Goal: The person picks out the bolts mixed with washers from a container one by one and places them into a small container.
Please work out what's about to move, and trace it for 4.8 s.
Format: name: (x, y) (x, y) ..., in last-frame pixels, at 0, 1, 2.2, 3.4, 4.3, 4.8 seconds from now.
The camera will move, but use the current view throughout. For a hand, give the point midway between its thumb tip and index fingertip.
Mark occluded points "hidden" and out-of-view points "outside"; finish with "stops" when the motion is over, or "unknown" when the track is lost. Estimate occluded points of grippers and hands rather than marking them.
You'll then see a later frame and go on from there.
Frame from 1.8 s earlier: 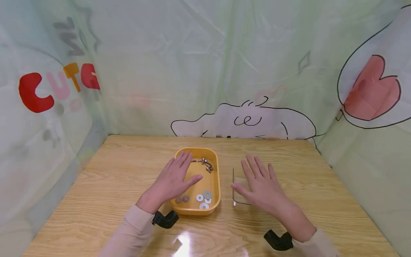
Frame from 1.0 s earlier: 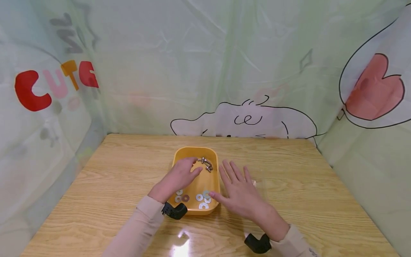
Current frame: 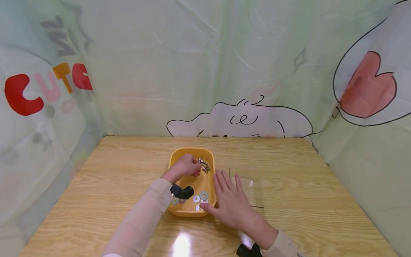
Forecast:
silver bolt: (205, 171) (206, 170) (209, 172) (215, 163) (231, 165) (237, 170)
left hand: (211, 168) (215, 167) (219, 168) (226, 159) (243, 160) (248, 166)

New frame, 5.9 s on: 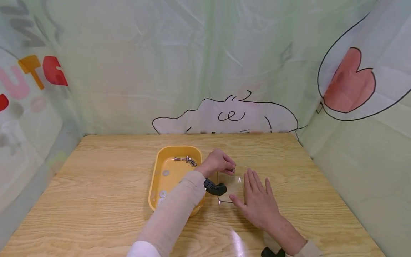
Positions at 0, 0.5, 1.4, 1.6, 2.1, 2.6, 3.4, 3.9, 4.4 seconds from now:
silver bolt: (234, 171) (233, 176) (227, 193) stops
left hand: (244, 166) (245, 171) (235, 163) (231, 161) (218, 155) (204, 154) (199, 156) (201, 158) (203, 160)

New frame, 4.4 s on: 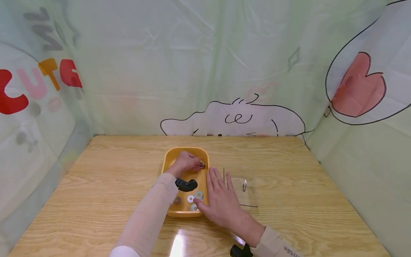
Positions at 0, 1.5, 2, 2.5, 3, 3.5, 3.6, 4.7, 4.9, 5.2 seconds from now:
silver bolt: (202, 166) (205, 168) (205, 167) (203, 165) (204, 164) (211, 163) (213, 163) (232, 169) (235, 172) (237, 174)
left hand: (210, 161) (215, 162) (215, 161) (214, 159) (215, 158) (223, 157) (225, 157) (244, 164) (246, 167) (249, 169)
right hand: (210, 185) (210, 185) (211, 185) (211, 184) (220, 180) (235, 178) (240, 178) (256, 182) unknown

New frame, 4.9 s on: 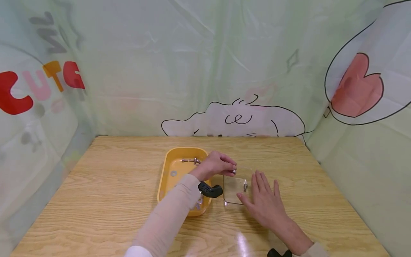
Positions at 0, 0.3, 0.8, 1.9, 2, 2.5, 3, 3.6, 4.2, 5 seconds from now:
silver bolt: (234, 171) (237, 173) (238, 175) (242, 181) (242, 181) (241, 185) stops
left hand: (246, 167) (249, 168) (250, 170) (253, 176) (253, 176) (252, 176) (250, 166) (235, 156) (221, 151) (207, 152)

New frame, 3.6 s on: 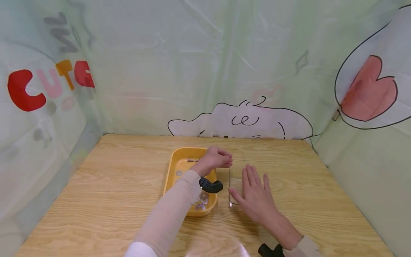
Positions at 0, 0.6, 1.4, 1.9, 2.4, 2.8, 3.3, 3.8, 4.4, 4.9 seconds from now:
silver bolt: (201, 161) (201, 161) (201, 161) (201, 161) (201, 161) (201, 161) (206, 166) (210, 170) (210, 173) (211, 174)
left hand: (241, 157) (227, 151) (213, 153) (207, 155) (207, 159) (209, 160) (214, 162) (219, 167) (221, 169) (222, 170)

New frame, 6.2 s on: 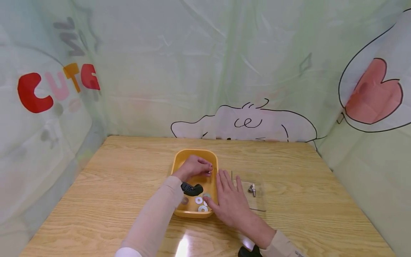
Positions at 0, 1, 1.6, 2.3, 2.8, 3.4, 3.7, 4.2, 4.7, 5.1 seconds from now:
silver bolt: (211, 170) (219, 165) (230, 168) (239, 174) (244, 177) (249, 182) (250, 184) (252, 186) (246, 189) (246, 189)
left hand: (222, 167) (231, 161) (241, 164) (252, 171) (257, 174) (261, 178) (261, 180) (260, 180) (261, 176) (256, 167)
right hand: (221, 184) (243, 182) unknown

